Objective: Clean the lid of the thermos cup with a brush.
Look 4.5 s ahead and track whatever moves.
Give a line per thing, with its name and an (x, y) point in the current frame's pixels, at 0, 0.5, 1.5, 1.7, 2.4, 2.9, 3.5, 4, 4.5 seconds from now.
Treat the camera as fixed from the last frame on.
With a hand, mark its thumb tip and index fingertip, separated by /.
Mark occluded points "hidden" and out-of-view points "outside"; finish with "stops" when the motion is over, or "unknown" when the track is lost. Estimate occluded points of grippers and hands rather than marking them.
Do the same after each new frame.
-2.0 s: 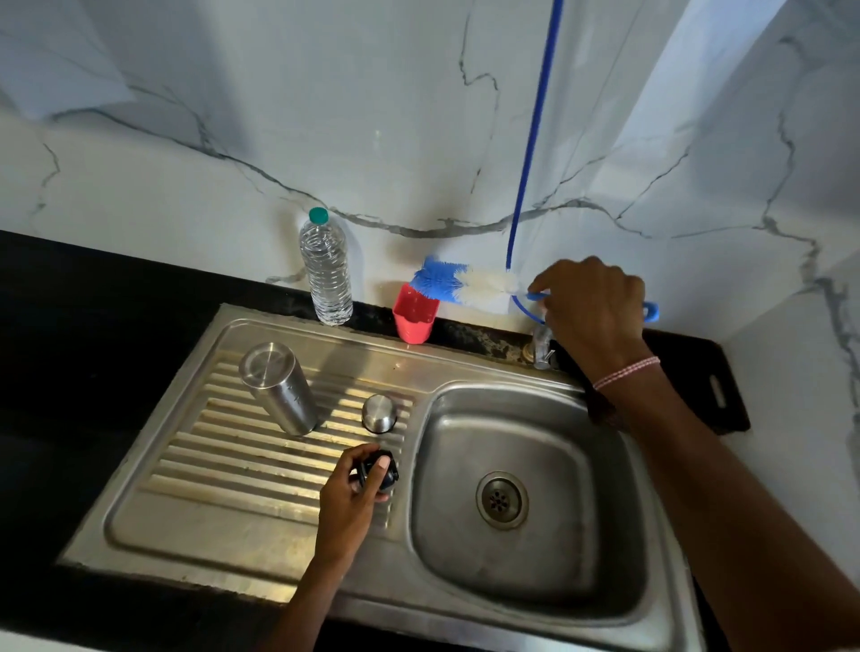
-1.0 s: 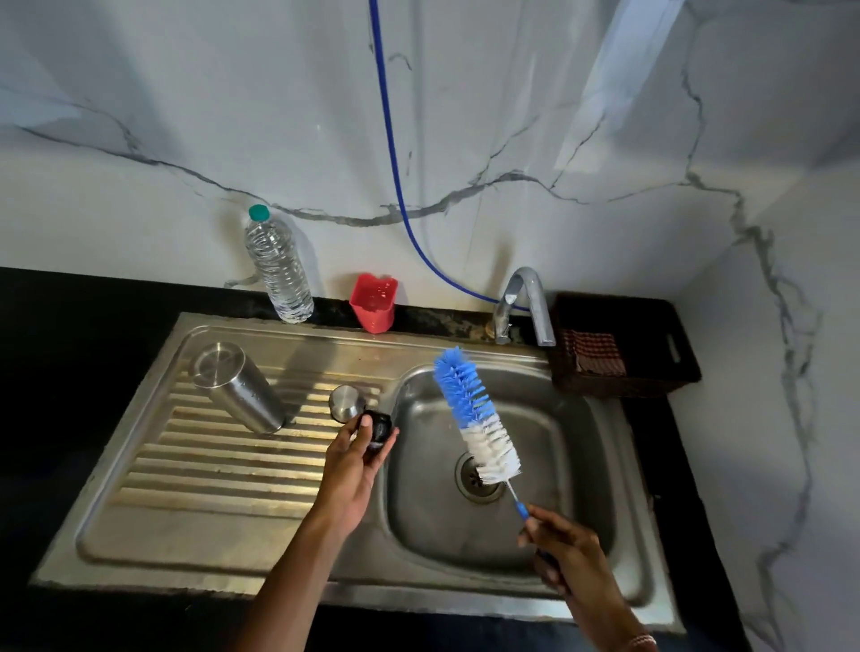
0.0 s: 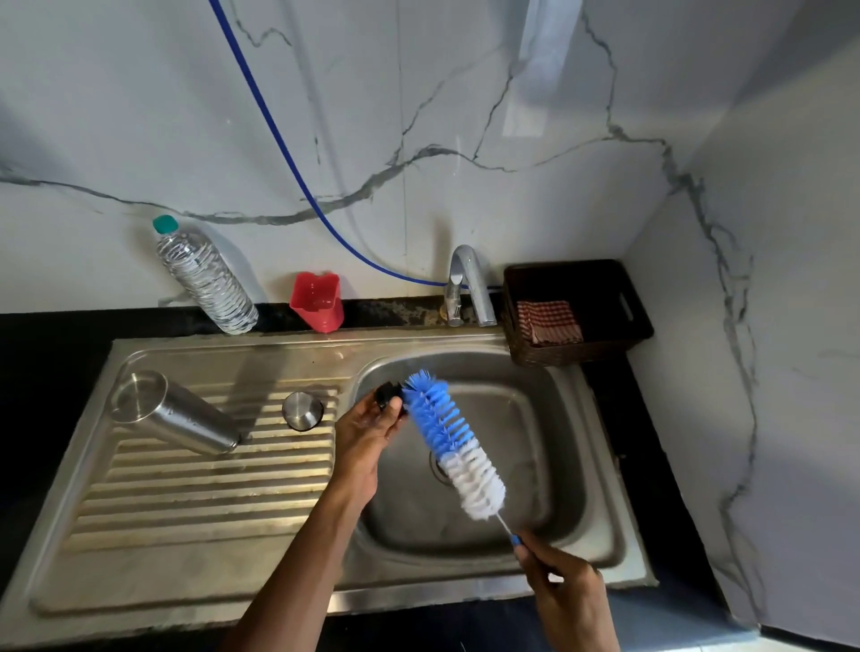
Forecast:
blue and white bottle brush: (482, 495) (487, 494) (482, 509) (483, 468) (491, 510) (486, 494) (477, 474) (478, 519) (479, 501)
black thermos stopper lid: (390, 397) (396, 408) (392, 413) (418, 420) (394, 410) (400, 413) (413, 419) (388, 404) (396, 403)
left hand: (401, 406)/(396, 390) (400, 410)/(404, 403) (403, 421)/(401, 397) (417, 425)/(419, 405) (379, 393)/(398, 398) (393, 398)/(404, 403) (417, 423)/(413, 407) (393, 417)/(386, 402) (392, 408)/(394, 398)
right hand: (512, 555)/(510, 533) (514, 551)/(513, 533) (516, 570)/(512, 550) (510, 523)/(507, 505) (526, 572)/(520, 550) (516, 559)/(513, 532) (508, 528)/(503, 509) (511, 578)/(505, 560) (508, 557)/(499, 542)

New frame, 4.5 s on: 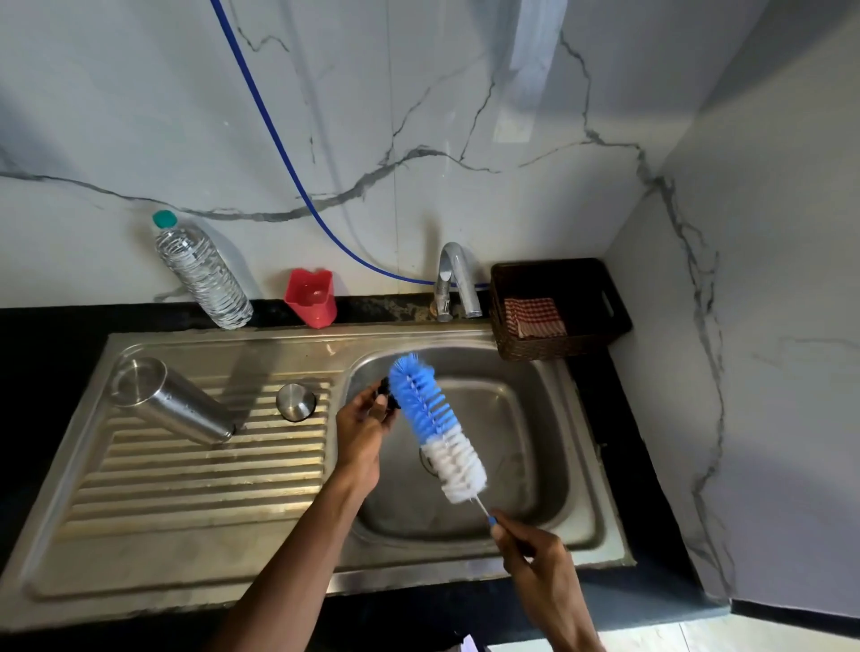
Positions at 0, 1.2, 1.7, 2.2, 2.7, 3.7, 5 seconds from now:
blue and white bottle brush: (465, 481) (475, 489) (480, 466) (499, 468) (474, 435) (434, 413) (426, 447)
black thermos stopper lid: (387, 393) (375, 385) (388, 388) (398, 382) (409, 385) (371, 414) (272, 431)
left hand: (384, 396)/(385, 388) (369, 401)/(375, 385) (393, 399)/(395, 380) (396, 396)/(405, 375) (406, 393)/(415, 378) (368, 423)/(367, 413) (286, 446)/(266, 417)
right hand: (492, 533)/(484, 518) (503, 531)/(496, 524) (504, 508)/(489, 515) (524, 512)/(510, 519) (499, 471)/(485, 477) (454, 451)/(447, 452) (446, 483)/(441, 480)

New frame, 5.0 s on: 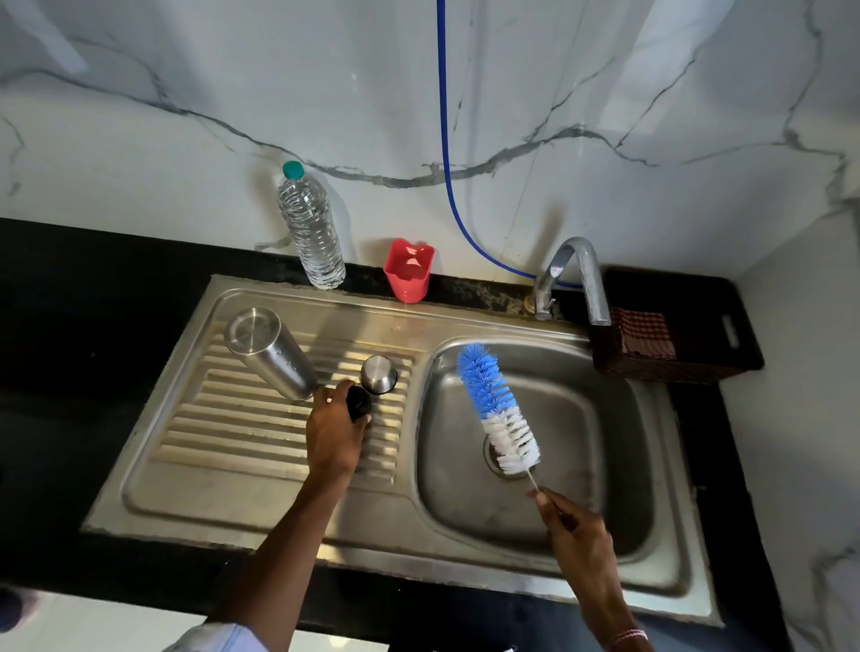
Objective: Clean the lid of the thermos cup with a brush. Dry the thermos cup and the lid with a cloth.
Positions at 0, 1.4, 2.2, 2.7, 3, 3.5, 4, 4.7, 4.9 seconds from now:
blue and white bottle brush: (519, 453) (471, 351) (428, 230) (407, 233) (417, 220) (419, 241) (442, 196) (429, 221) (429, 221)
left hand: (368, 418)/(353, 385) (396, 384)/(373, 354) (422, 280)/(378, 261) (430, 272)/(390, 263) (431, 274)/(387, 268) (437, 278)/(389, 256) (427, 281)/(374, 252) (535, 386)/(514, 356) (593, 399)/(572, 360)
right hand: (537, 496)/(530, 491) (521, 401)/(508, 395) (460, 171)/(447, 180) (383, 169)/(389, 182) (416, 146)/(411, 155) (412, 180)/(398, 177) (417, 235)/(408, 229) (625, 416)/(618, 411) (684, 387)/(671, 395)

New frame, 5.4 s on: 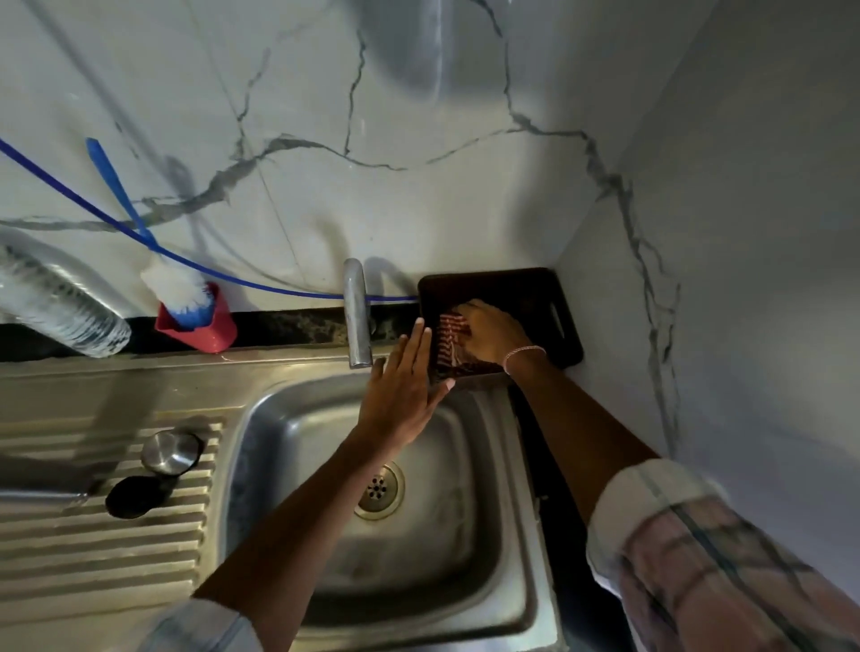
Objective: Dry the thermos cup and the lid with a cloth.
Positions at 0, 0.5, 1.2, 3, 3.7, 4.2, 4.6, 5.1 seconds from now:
red and white checkered cloth: (456, 341) (465, 342) (511, 347) (271, 579) (189, 621) (222, 590) (291, 583) (302, 596)
left hand: (452, 376)/(423, 328) (452, 377)/(424, 328) (476, 323)/(501, 303) (189, 442)/(215, 426) (104, 576)/(115, 564) (179, 508)/(201, 482) (98, 508)/(95, 493) (142, 500)/(107, 486)
right hand: (462, 340)/(455, 313) (481, 335)/(473, 325) (529, 295)/(528, 272) unknown

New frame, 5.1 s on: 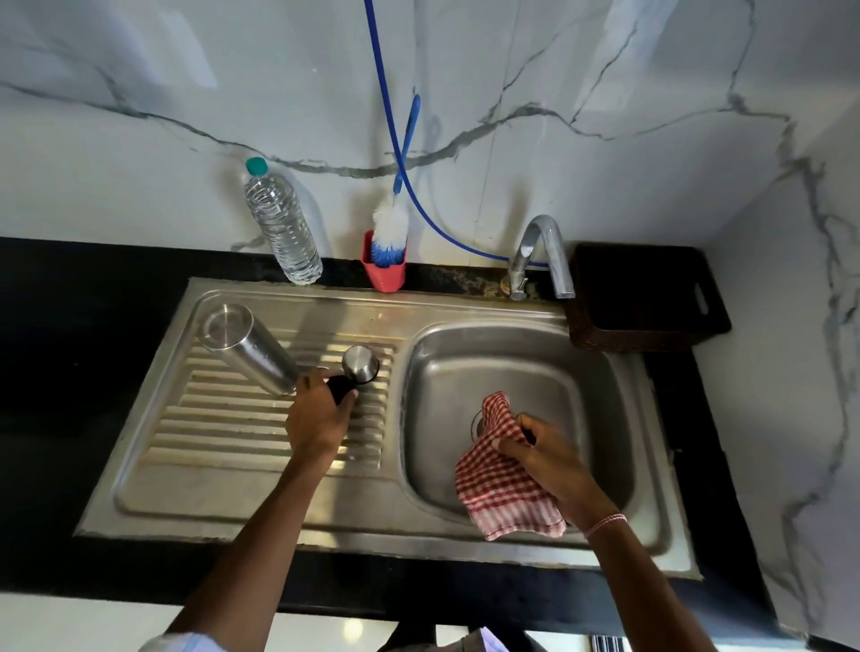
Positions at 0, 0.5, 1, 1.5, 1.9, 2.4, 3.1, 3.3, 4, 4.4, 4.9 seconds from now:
black thermos stopper lid: (339, 389) (459, 404) (495, 401) (498, 400) (480, 398) (465, 404) (431, 404) (423, 410) (414, 410) stops
red and white checkered cloth: (500, 473) (475, 377) (514, 449) (520, 434) (499, 450) (474, 460) (460, 428) (460, 433) (441, 445) stops
left hand: (354, 392)/(327, 377) (462, 392)/(471, 390) (514, 423)/(514, 384) (508, 422)/(514, 373) (505, 426)/(485, 370) (468, 428)/(475, 381) (469, 415)/(427, 357) (461, 420)/(418, 372) (430, 420)/(403, 389) (430, 420)/(402, 381) (417, 421)/(388, 381)
right hand: (496, 439)/(495, 425) (478, 431)/(480, 376) (537, 387)/(511, 386) (531, 409)/(524, 382) (511, 375)/(486, 381) (500, 383)/(469, 387) (463, 391)/(464, 371) (451, 398)/(459, 390) (443, 396)/(438, 400) (428, 413)/(441, 407) (434, 386)/(425, 386)

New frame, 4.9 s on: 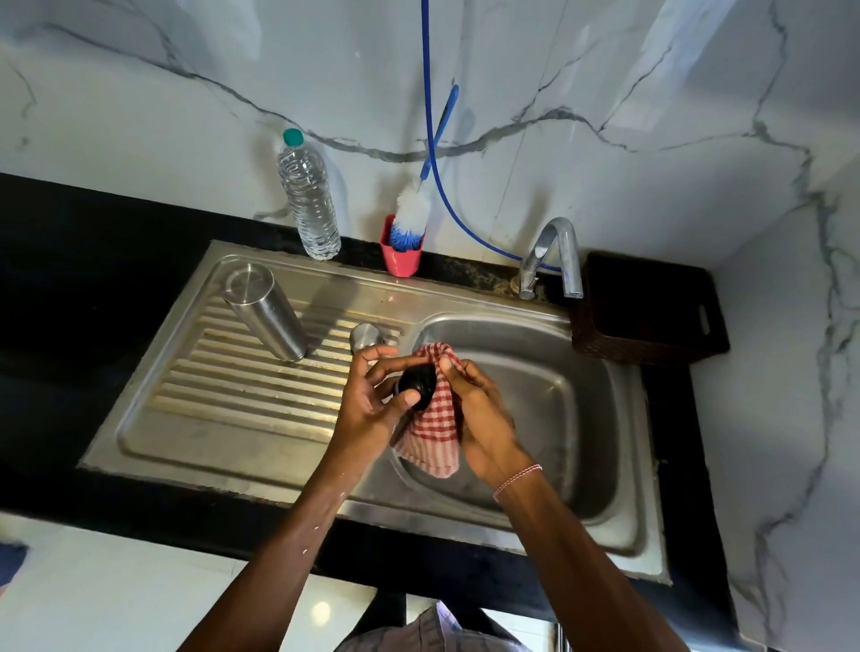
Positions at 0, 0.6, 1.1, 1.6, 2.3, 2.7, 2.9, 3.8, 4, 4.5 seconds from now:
black thermos stopper lid: (415, 386) (395, 407) (357, 394) (337, 402) (338, 374) (341, 373) (342, 372) (351, 368) stops
steel thermos cap: (365, 337) (365, 337) (365, 337) (365, 337) (365, 337) (376, 341) (388, 329) (452, 363) (456, 363) (468, 364)
red and white checkered cloth: (434, 419) (412, 447) (421, 446) (437, 435) (443, 434) (453, 434) (470, 418) (476, 364) (476, 357) (465, 393)
left hand: (420, 392)/(395, 353) (414, 423)/(396, 375) (347, 392)/(361, 385) (356, 417)/(331, 392) (365, 379)/(332, 345) (376, 351)/(374, 317) (401, 332)/(391, 308) (448, 355)/(465, 351) (463, 359)/(481, 355) (459, 361)/(477, 358)
right hand: (439, 362)/(430, 363) (418, 382)/(408, 392) (411, 392)/(398, 407) (445, 388)/(420, 406) (458, 390)/(432, 404) (468, 392)/(440, 402) (489, 381)/(457, 386) (475, 375)/(488, 334) (477, 375)/(476, 338) (493, 350)/(479, 337)

